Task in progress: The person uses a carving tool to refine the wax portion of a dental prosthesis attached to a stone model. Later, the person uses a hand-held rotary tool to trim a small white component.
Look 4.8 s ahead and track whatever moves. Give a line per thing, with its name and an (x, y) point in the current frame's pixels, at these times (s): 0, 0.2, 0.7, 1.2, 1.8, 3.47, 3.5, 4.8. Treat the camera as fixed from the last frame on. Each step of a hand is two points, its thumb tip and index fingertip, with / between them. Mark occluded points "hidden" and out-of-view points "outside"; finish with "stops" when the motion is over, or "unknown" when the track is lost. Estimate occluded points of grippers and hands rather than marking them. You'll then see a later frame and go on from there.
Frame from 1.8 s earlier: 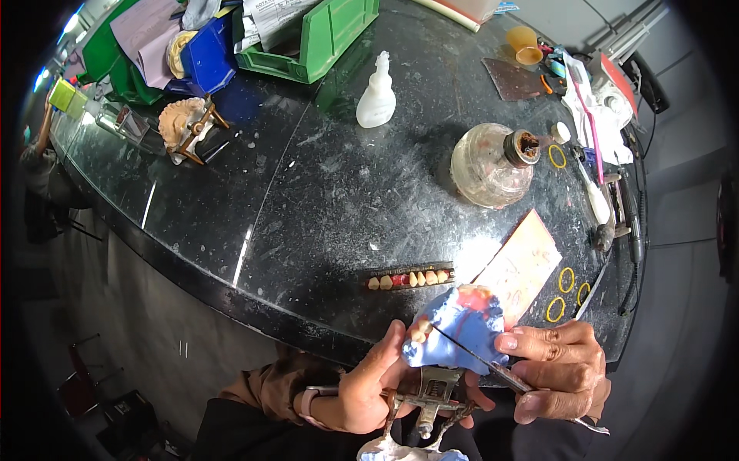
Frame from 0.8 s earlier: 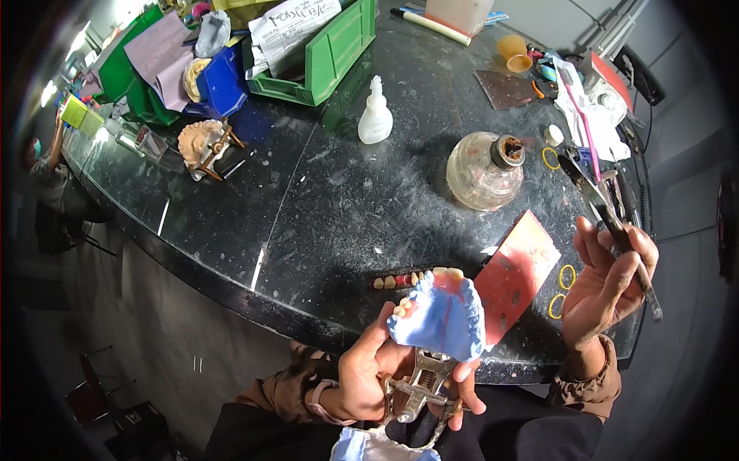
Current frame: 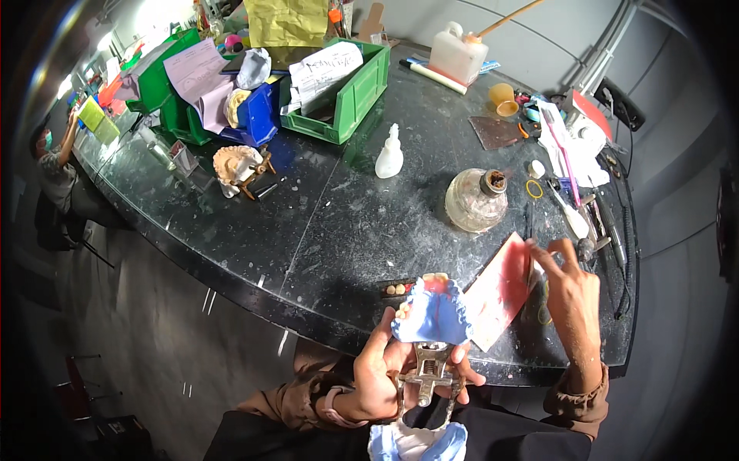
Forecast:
articulator with blue and white dental casts: (427, 363) (424, 361) (424, 387) (414, 377) (429, 371) (419, 339) (419, 339) (453, 265)
wax carving knife with brown handle: (532, 251) (528, 264) (528, 264) (528, 264) (528, 264) (534, 258) (534, 259) (558, 196)
left hand: (382, 308)/(463, 337) (364, 305)/(449, 324) (341, 340)/(391, 308) (391, 404)/(397, 334) (400, 407)/(397, 330) (385, 371)/(440, 288) (385, 372)/(441, 288) (446, 316)/(452, 218)
right hand: (548, 278)/(535, 258) (541, 401)/(561, 389) (429, 460)/(540, 410) (416, 447)/(473, 308) (465, 422)/(479, 300) (556, 278)/(540, 261) (551, 277)/(534, 260) (560, 194)/(556, 190)

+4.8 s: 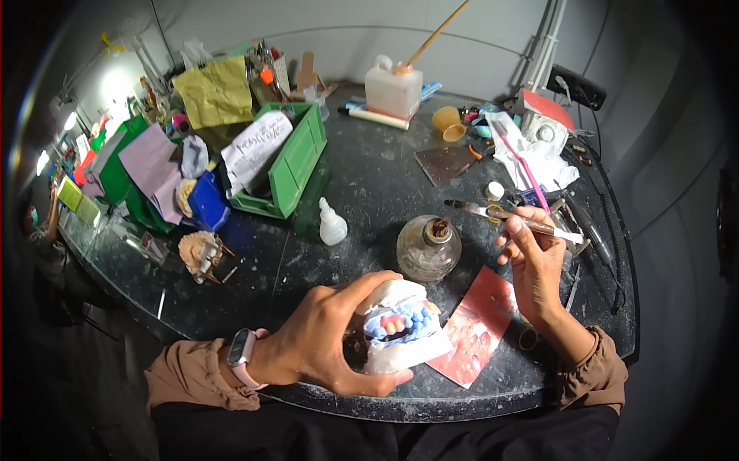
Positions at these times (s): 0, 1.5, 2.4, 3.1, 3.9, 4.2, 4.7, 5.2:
articulator with blue and white dental casts: (402, 327) (393, 340) (390, 335) (390, 341) (412, 395) (402, 375) (396, 376) (396, 377)
wax carving knife with brown handle: (516, 221) hidden (518, 229) (525, 228) (532, 208) (540, 220) (479, 341) (482, 334)
left hand: (402, 377)/(396, 280) (389, 393)/(386, 280) (389, 387)/(389, 274) (387, 390)/(379, 291) (396, 402)/(412, 356) (388, 402)/(411, 330) (379, 423)/(403, 333) (377, 426)/(401, 336)

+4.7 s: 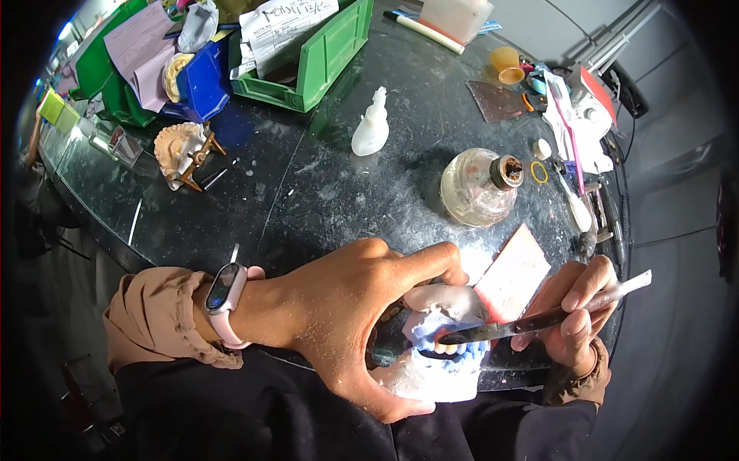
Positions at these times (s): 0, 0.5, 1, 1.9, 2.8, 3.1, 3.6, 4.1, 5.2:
wax carving knife with brown handle: (548, 318) (551, 309) (547, 319) (558, 345) (561, 347) (554, 347) (554, 346) (552, 347) (562, 353)
right hand: (578, 320)/(576, 289) (581, 315)/(579, 287) (571, 321)/(573, 291) (559, 370)/(578, 336) (563, 364)/(575, 343) (559, 370)/(571, 344) (565, 372)/(576, 342) (556, 379)/(569, 333) (576, 374)/(582, 343)

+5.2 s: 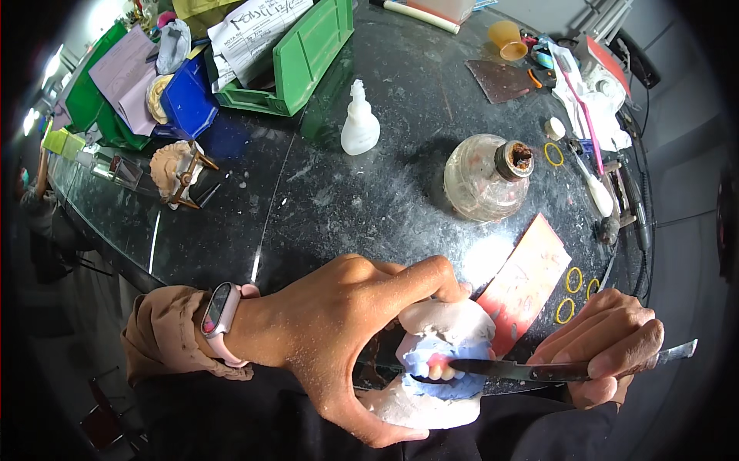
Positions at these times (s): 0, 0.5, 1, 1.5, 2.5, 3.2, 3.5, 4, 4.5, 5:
articulator with blue and white dental casts: (440, 366) (440, 366) (439, 365) (441, 365) (455, 308) (456, 300) (453, 294) (448, 290) (454, 295) (454, 301)
wax carving knife with brown handle: (576, 371) (576, 365) (578, 365) (575, 362) (611, 199) (601, 201) (601, 203) (601, 201) (556, 357) (552, 365)
left hand: (409, 427)/(445, 302) (409, 430)/(457, 298) (409, 430)/(447, 302) (417, 422)/(457, 294) (447, 390)/(449, 246) (443, 394)/(435, 223) (435, 396)/(434, 224) (437, 394)/(434, 221) (436, 399)/(432, 220) (445, 400)/(439, 226)
right hand: (589, 397)/(599, 358) (592, 387)/(602, 351) (593, 390)/(603, 357) (589, 390)/(598, 351) (617, 197)/(617, 187) (607, 196)/(605, 198) (608, 195)/(608, 195) (609, 199)/(608, 200) (537, 394)/(586, 353) (529, 399)/(578, 367)

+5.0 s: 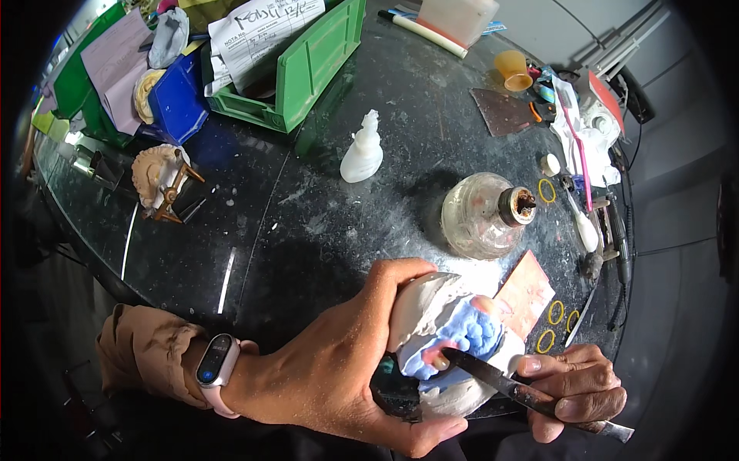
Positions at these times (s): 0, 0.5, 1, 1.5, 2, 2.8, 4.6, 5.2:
articulator with blue and white dental casts: (450, 342) (451, 344) (450, 345) (451, 346) (450, 349) (450, 351) (453, 359) (453, 360)
wax carving knife with brown handle: (538, 400) (543, 401) (545, 400) (547, 392) (547, 394) (545, 401) (531, 432) (539, 421)
left hand: (436, 431)/(441, 270) (439, 431)/(465, 279) (441, 432)/(467, 275) (433, 436)/(479, 290) (433, 427)/(468, 286) (441, 429)/(444, 280) (430, 443)/(452, 281) (430, 448)/(474, 294)
right hand: (516, 429)/(562, 402) (529, 434)/(571, 398) (520, 425)/(571, 397) (529, 428)/(575, 391) (518, 416)/(566, 401) (514, 438)/(564, 399) outside/(553, 435) outside/(570, 429)

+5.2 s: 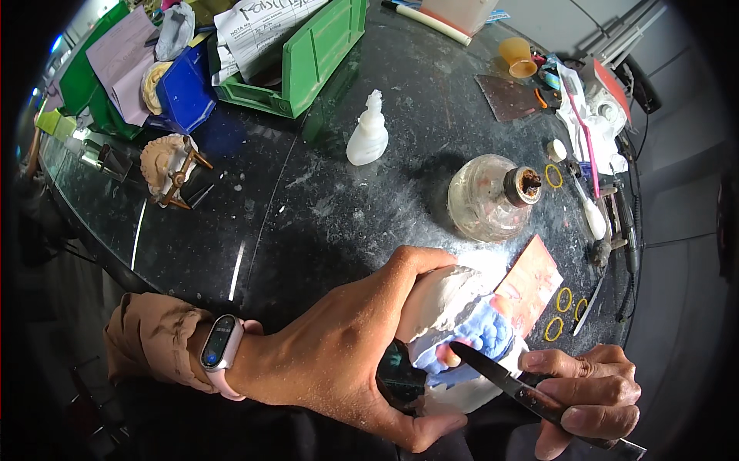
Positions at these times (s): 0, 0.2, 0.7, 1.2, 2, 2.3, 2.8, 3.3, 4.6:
articulator with blue and white dental casts: (460, 341) (460, 340) (458, 339) (459, 340) (460, 341) (456, 336) (457, 344) (494, 417) (487, 405)
wax carving knife with brown handle: (547, 407) (552, 400) (560, 399) (561, 405) (574, 396) (654, 334) (559, 289) stops
left hand: (435, 435)/(480, 271) (435, 435)/(482, 272) (433, 433)/(458, 257) (433, 425)/(456, 260) (440, 426)/(453, 263) (436, 417)/(451, 258) (443, 410)/(459, 278) (401, 443)/(478, 316) (415, 396)/(437, 327)
right hand: (537, 460)/(579, 415) (523, 448)/(576, 406) (531, 423)/(583, 409) (548, 453)/(586, 413) (555, 407)/(600, 407) (643, 319)/(653, 306) (569, 318)/(588, 279) outside/(580, 383) (458, 454)/(574, 376)

